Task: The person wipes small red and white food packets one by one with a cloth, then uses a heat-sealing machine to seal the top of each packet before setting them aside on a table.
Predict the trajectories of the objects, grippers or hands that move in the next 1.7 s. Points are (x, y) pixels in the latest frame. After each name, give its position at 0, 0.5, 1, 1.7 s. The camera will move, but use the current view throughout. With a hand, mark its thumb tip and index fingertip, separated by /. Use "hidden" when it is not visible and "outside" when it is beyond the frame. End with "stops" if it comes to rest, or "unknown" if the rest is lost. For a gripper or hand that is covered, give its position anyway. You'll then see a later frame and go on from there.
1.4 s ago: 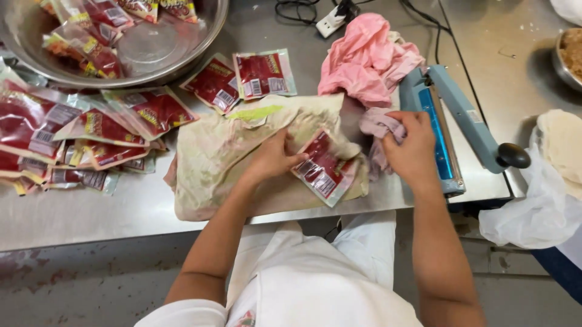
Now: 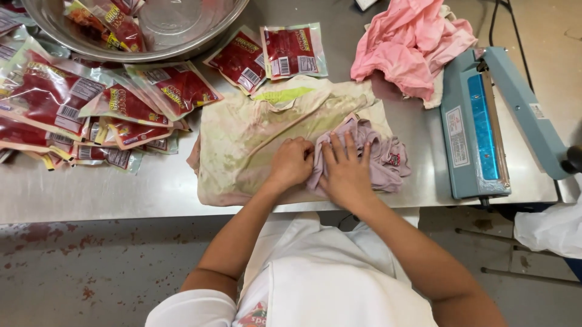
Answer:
lilac wiping cloth: (366, 156) (369, 157) (378, 180) (427, 163)
left hand: (313, 154)/(313, 154) (314, 154)/(313, 158) (314, 153)/(314, 154) (326, 153)/(325, 144)
right hand: (324, 174)/(326, 143) (334, 175)/(322, 152) (355, 203)/(342, 184) (412, 175)/(408, 153)

